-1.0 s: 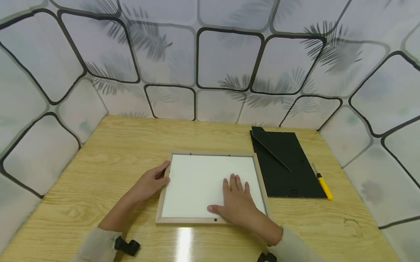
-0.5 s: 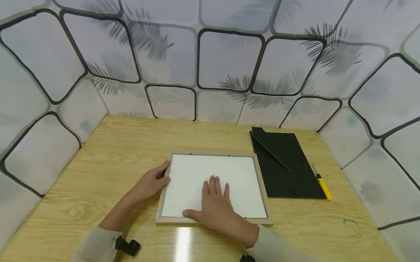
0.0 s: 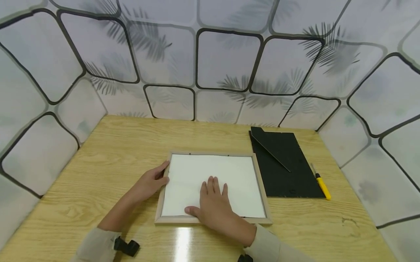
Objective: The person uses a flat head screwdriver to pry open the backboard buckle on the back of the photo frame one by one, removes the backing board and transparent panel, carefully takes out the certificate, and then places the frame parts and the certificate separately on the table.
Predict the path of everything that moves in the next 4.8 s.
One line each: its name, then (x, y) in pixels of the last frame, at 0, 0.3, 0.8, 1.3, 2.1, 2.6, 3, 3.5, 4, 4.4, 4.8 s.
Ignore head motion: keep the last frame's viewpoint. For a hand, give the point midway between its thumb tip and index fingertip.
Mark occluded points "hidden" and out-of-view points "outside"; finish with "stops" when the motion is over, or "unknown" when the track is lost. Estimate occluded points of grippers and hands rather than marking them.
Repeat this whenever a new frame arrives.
white certificate with pink border: (212, 184) (212, 184) (213, 183) (215, 182) (212, 185) (214, 187) (215, 186) (218, 182) (216, 183) (232, 169) (245, 164)
right hand: (195, 195) (196, 193) (199, 190) (201, 188) (185, 202) (178, 205) (182, 198) (198, 178) (215, 171) (250, 160) (271, 159)

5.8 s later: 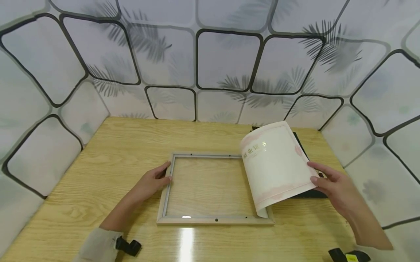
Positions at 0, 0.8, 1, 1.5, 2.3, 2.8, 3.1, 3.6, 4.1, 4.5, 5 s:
white certificate with pink border: (274, 164) (272, 145) (268, 135) (251, 111) (217, 140) (211, 139) stops
right hand: (307, 169) (304, 142) (294, 130) (276, 97) (253, 141) (246, 145) (245, 146) (245, 146) (244, 146) (244, 147) (238, 153)

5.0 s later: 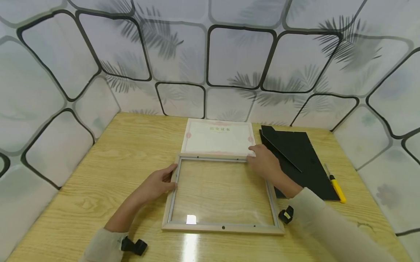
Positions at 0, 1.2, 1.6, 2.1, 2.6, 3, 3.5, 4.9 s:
right hand: (247, 152) (193, 226) (192, 228) (192, 224) (191, 223) (192, 218) (194, 215) (197, 208)

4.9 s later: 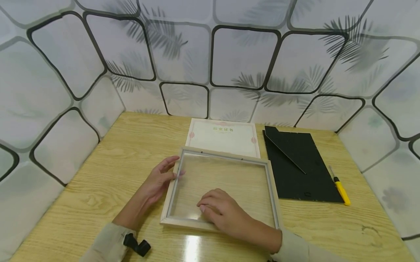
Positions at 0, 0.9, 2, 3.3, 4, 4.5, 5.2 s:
transparent panel: (223, 188) (223, 189) (225, 189) (282, 164) (305, 180) (316, 187) (305, 190)
right hand: (200, 207) (188, 212) (193, 210) (295, 166) (380, 170) outside (379, 187)

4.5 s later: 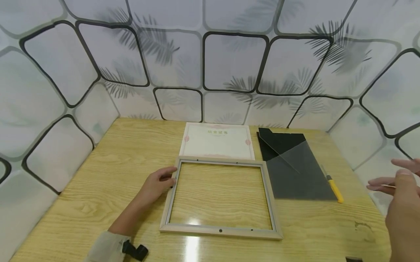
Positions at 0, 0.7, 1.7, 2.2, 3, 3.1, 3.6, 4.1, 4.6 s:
transparent panel: (308, 186) (299, 189) (288, 196) (290, 192) (289, 175) (287, 169) (278, 157) (259, 147) (228, 140)
right hand: (403, 160) (367, 184) (337, 201) (344, 196) (346, 184) (343, 182) (335, 174) (306, 158) (267, 144)

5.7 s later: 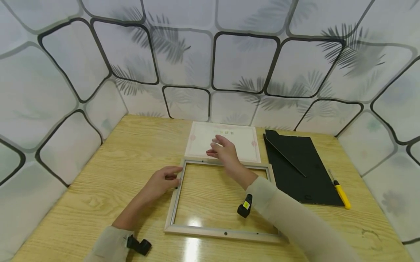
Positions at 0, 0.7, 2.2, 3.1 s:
transparent panel: (180, 137) (161, 138) (147, 136) (148, 138)
right hand: (213, 139) (191, 142) (174, 141) (176, 145)

